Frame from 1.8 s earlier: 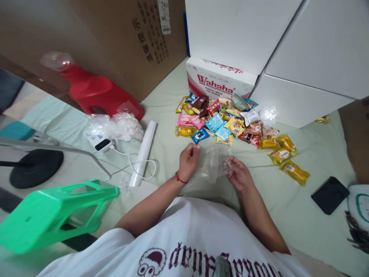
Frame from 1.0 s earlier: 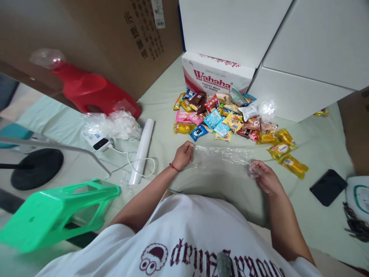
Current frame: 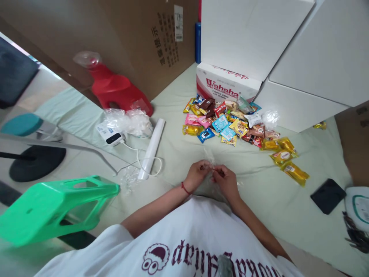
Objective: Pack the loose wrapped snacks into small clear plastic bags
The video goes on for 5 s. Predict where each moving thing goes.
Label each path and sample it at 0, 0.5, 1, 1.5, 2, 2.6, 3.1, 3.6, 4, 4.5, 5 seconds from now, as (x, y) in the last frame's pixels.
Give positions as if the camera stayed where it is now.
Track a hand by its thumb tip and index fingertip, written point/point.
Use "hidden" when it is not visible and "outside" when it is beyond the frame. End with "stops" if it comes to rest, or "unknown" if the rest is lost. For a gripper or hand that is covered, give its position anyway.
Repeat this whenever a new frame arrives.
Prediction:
clear plastic wrap sheet: (211, 171) (225, 163) (237, 163) (239, 165) (236, 172) (234, 177) (230, 178) stops
yellow snack packet: (239, 128) (239, 128) (239, 128) (239, 128) (239, 128) hidden hidden (246, 154) (240, 154) (225, 164) (230, 167)
pale yellow snack packet: (229, 141) (229, 141) (229, 141) (229, 141) (229, 141) (229, 143) (225, 136) (243, 157) hidden hidden hidden
left hand: (217, 167)/(213, 170) (201, 152)/(197, 153) (217, 167)/(223, 162) (225, 168)/(223, 169) (220, 174)/(221, 159) (218, 173)/(220, 160) (218, 172)/(220, 160) (218, 173)/(219, 157) (216, 177)/(214, 158) (216, 170)/(212, 152) (209, 166)/(205, 150)
right hand: (212, 170)/(213, 171) (253, 162)/(255, 163) (255, 153)/(257, 155) (217, 191)/(209, 184) (249, 149)/(244, 144) (233, 150)/(230, 139) (225, 143)/(227, 133) (241, 161)/(243, 143) (235, 160)/(238, 150) (226, 173)/(227, 156) (235, 176)/(234, 162)

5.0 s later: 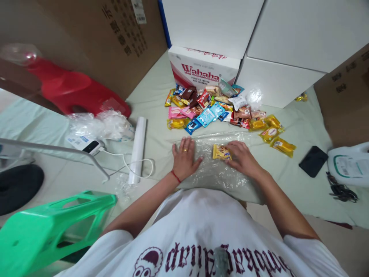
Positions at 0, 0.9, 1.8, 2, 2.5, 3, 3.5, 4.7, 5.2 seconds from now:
clear plastic wrap sheet: (219, 163) (224, 146) (232, 148) (231, 147) (229, 147) (228, 147) (220, 149) (228, 148) (226, 150)
left hand: (200, 157)/(194, 141) (198, 142)/(195, 146) (221, 157)/(220, 146) (213, 148)/(212, 148) (216, 150)/(215, 143) (211, 144)/(210, 140) (208, 143)/(209, 142) (218, 148)/(220, 152) (223, 152)/(215, 143)
right hand: (227, 161)/(224, 148) (244, 150)/(244, 152) (224, 134)/(226, 134) (223, 133)/(226, 134) (223, 133)/(224, 135) (223, 133)/(225, 136) (224, 148)/(217, 149) (224, 158)/(219, 162) (237, 153)/(238, 150)

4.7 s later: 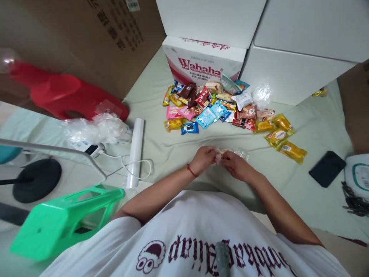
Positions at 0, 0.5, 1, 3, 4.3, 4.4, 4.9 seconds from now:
yellow snack packet: (220, 156) (221, 154) (227, 149) hidden hidden hidden hidden
second clear plastic wrap sheet: hidden hidden hidden (261, 95) (213, 149) (211, 148) (208, 145)
left hand: (218, 153)/(220, 158) (223, 156)/(215, 146) (226, 165)/(229, 158) (179, 162)/(181, 163) (196, 139)/(190, 143) (195, 137)/(190, 142) (199, 142)/(187, 130)
right hand: (223, 165)/(219, 168) (239, 158)/(240, 154) (229, 155)/(226, 152) (267, 93)/(268, 92) (235, 153)/(236, 153) (240, 150)/(241, 152) (220, 144)/(219, 144)

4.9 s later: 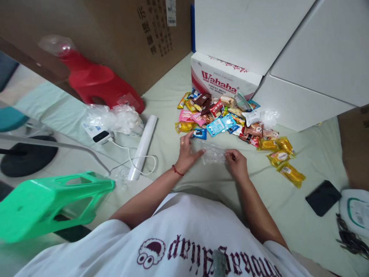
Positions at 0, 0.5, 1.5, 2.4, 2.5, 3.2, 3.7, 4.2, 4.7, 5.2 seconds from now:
second clear plastic wrap sheet: (213, 153) (222, 154) (215, 157) (211, 161) (213, 162) (219, 164) (229, 164) (227, 167) stops
green-edged wafer packet: hidden hidden hidden hidden hidden hidden hidden hidden (244, 104) (224, 166)
left hand: (207, 148)/(197, 135) (208, 140)/(206, 146) (195, 151)/(196, 146) unknown
right hand: (225, 154)/(223, 154) (245, 149)/(243, 147) (204, 157)/(200, 154) (260, 175)/(253, 171) (236, 157)/(237, 156) (246, 170)/(245, 170) (237, 180)/(235, 168) (255, 147)/(249, 143) (242, 115)/(240, 115) (233, 164)/(225, 158)

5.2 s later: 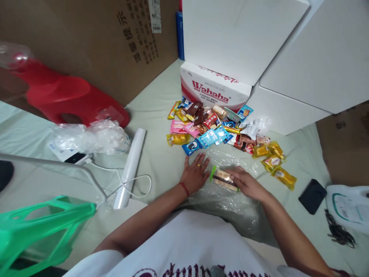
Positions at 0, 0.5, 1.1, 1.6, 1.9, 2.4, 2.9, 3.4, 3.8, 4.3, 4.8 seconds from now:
second clear plastic wrap sheet: (228, 185) (228, 185) (228, 185) (228, 185) (228, 185) (228, 185) (228, 185) (228, 185) (228, 190) (226, 195) (225, 177)
second green-edged wafer packet: hidden hidden hidden hidden hidden hidden (231, 163) (221, 180) (224, 182) stops
pink snack packet: (192, 129) (192, 129) (192, 129) (189, 128) (209, 121) (219, 155) stops
left hand: (209, 171)/(210, 159) (206, 172)/(208, 160) (206, 172)/(208, 160) (206, 172)/(207, 160) (206, 173)/(207, 160) (204, 173)/(205, 161) (204, 173)/(205, 161) (205, 173)/(205, 160) (196, 190)/(198, 175) (196, 194)/(196, 196) (192, 161)/(193, 157)
right hand: (232, 176)/(224, 169) (227, 186)/(223, 176) (204, 131)/(198, 127) (191, 134)/(191, 126) (215, 118)/(217, 113) (195, 134)/(196, 133) (225, 169)/(220, 155) (223, 190)/(218, 175) (238, 211)/(234, 195) (247, 216)/(242, 217) (242, 165)/(240, 161)

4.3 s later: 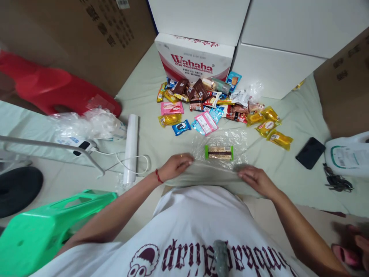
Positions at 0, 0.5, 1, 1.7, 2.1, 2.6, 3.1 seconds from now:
second clear plastic wrap sheet: (218, 158) (218, 147) (222, 148) (213, 150) (210, 152) (217, 156) (219, 156)
left hand: (191, 163)/(193, 166) (186, 136)/(186, 134) (211, 150)/(216, 146) (204, 146)/(201, 131) (194, 150)/(192, 156) (196, 156)/(197, 155) (212, 153)/(213, 155)
right hand: (241, 175)/(238, 178) (235, 134)/(234, 131) (222, 137)/(222, 139) (227, 161)/(212, 157) (224, 168)/(215, 160) (221, 166)/(215, 157) (227, 158)/(222, 151)

